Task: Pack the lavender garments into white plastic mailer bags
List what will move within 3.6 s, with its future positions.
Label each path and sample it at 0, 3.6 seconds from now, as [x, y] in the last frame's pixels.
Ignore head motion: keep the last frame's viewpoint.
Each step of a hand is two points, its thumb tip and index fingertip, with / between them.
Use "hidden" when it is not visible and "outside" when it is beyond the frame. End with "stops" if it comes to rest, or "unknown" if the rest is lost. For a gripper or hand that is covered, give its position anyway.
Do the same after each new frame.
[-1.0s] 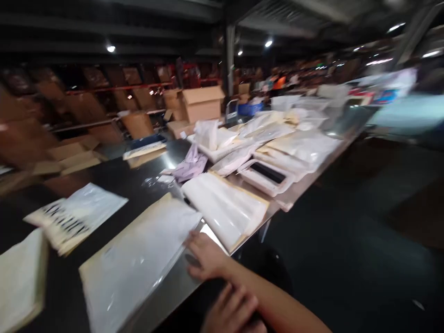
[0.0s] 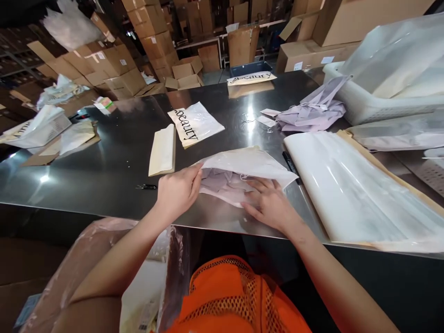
white plastic mailer bag: [246, 168] [221, 171]
folded lavender garment: [225, 183] [214, 181]
left hand: [199, 172]/[202, 165] [213, 200]/[234, 186]
right hand: [243, 201]/[244, 193] [216, 166]/[216, 159]

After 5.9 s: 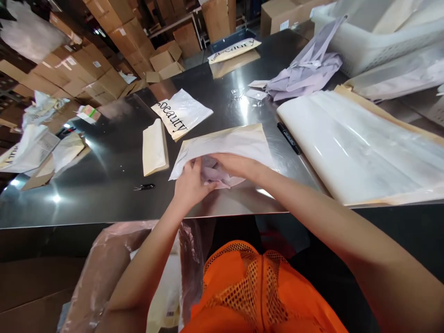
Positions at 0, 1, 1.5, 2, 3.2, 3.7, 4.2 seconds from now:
white plastic mailer bag: [225, 151] [203, 185] [215, 170] [219, 167] [230, 151] stops
folded lavender garment: [216, 173] [215, 208] [223, 202] [210, 193] [219, 181] [220, 171] [220, 177]
left hand: [213, 181]/[201, 156] [211, 212]/[210, 204] unknown
right hand: [216, 166]/[202, 162] [231, 153]/[232, 152] [236, 204]/[239, 189] [232, 203]/[223, 192] [215, 167]/[212, 168] [234, 148]/[230, 146] [226, 168]/[219, 162]

